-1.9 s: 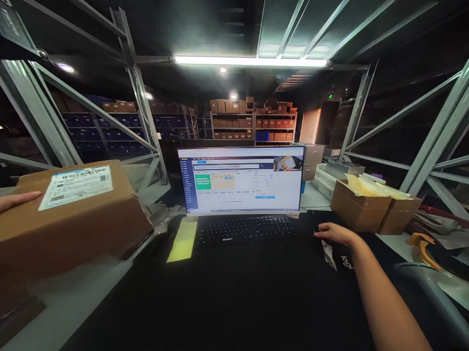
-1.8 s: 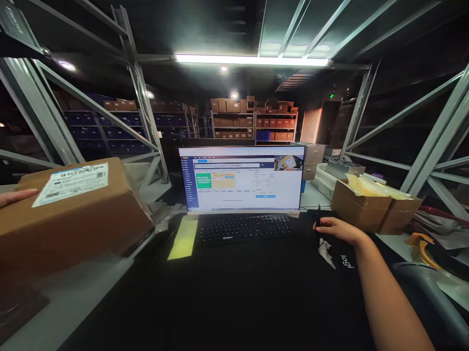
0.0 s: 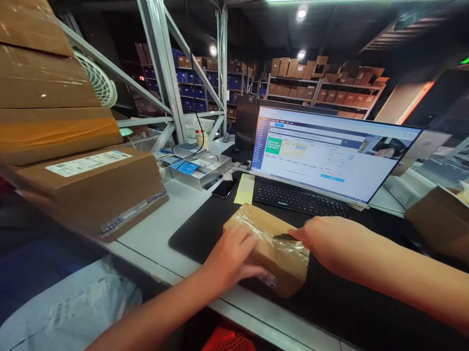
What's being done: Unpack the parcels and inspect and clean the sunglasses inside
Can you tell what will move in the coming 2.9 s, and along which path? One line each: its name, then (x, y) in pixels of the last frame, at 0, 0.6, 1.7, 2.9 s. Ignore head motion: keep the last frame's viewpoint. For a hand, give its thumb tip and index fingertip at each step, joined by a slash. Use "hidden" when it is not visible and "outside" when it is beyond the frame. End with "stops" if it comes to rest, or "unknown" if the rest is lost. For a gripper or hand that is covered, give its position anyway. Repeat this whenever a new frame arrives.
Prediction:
small brown cardboard parcel: (267, 251) (273, 246) (283, 245) (266, 260)
black utility knife: (286, 237) hidden (296, 222) (300, 226)
left hand: (265, 270)/(261, 241) (277, 285)/(273, 244) (288, 235)/(275, 231) (244, 288)/(246, 253)
right hand: (318, 249)/(299, 250) (373, 261)/(362, 243) (303, 230)/(291, 224) (305, 233)/(295, 225)

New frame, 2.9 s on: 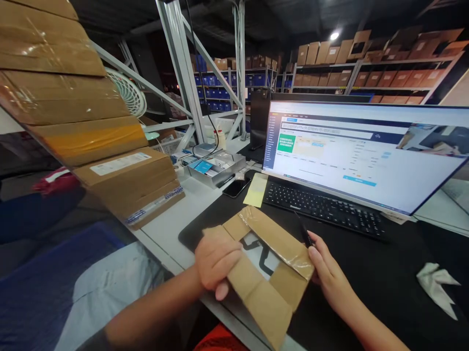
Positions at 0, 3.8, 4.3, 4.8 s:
small brown cardboard parcel: (260, 271) (287, 263) (268, 259) (266, 247)
black utility knife: (306, 237) hidden hidden (404, 242)
left hand: (225, 300)/(242, 258) (262, 230)/(267, 205) (234, 241)/(253, 242) (231, 227)/(260, 224)

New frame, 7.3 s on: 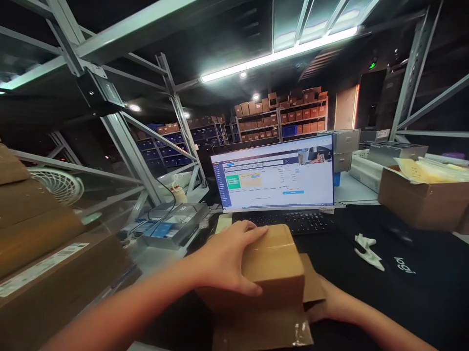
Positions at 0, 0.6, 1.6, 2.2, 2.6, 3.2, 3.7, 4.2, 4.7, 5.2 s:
small brown cardboard parcel: (260, 283) (157, 219) (99, 307) (129, 275) (145, 258) stops
silver sunglasses box sleeve: (243, 279) (243, 279) (264, 280) (270, 279) (261, 284) (247, 265) (250, 273) (263, 284) (275, 295) (278, 293)
left hand: (258, 296)/(267, 227) (131, 202)/(134, 205) (135, 336)/outside unknown
right hand: (304, 322)/(284, 263) (302, 319)/(294, 253) (286, 297)/(277, 254) (288, 297)/(281, 254) (281, 265)/(280, 262) (282, 256)/(283, 249) (290, 252)/(290, 256) (313, 253)/(315, 259) (327, 325)/(301, 246) (338, 315)/(310, 253)

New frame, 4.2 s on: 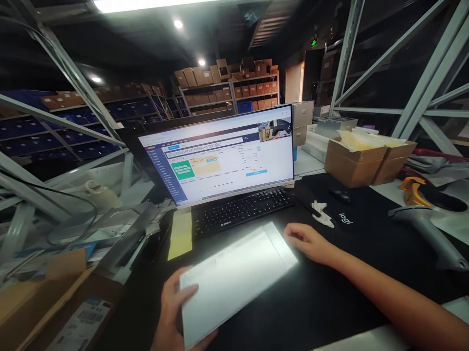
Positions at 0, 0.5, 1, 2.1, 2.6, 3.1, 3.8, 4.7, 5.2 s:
silver sunglasses box sleeve: (236, 281) (250, 294) (253, 288) (193, 303) (140, 308) (167, 278) (161, 273) stops
silver inner box tray: hidden hidden (305, 257) (279, 248) (281, 227) (274, 295) (251, 295) (250, 293) (258, 289)
white paper insert: hidden hidden hidden hidden hidden hidden hidden (239, 293) (238, 307)
right hand: (284, 237)/(285, 241) (304, 307)/(271, 231) (310, 290)/(281, 237) (313, 255)/(293, 219) (309, 241)/(301, 204) outside (308, 217)/(292, 208) (270, 272)/(269, 279) (300, 239)/(284, 214)

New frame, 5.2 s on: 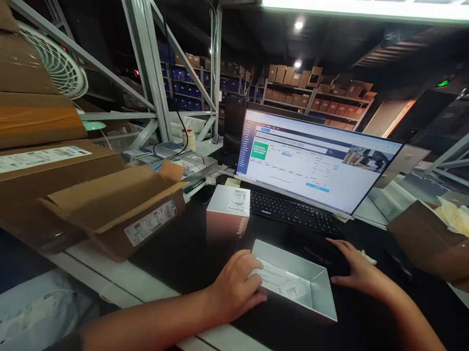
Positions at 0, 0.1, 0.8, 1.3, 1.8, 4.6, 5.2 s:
silver sunglasses box sleeve: (228, 214) (228, 214) (228, 214) (229, 217) (233, 226) (200, 206) (200, 206)
silver inner box tray: (295, 280) (294, 269) (305, 238) (300, 235) stops
black Wakening glasses case: (314, 251) (314, 248) (383, 228) (352, 268) (333, 279) (273, 255) (282, 275)
left hand: (266, 293)/(259, 287) (270, 285)/(262, 283) (285, 252)/(286, 244) (205, 221)/(240, 184) (211, 224)/(243, 194) (270, 294)/(252, 226) (273, 296)/(278, 237)
right hand: (337, 271)/(330, 239) (331, 265)/(327, 236) (419, 233)/(413, 221) (389, 256)/(368, 233) (368, 284)/(345, 249) (296, 274)/(292, 267) (303, 243)/(298, 243)

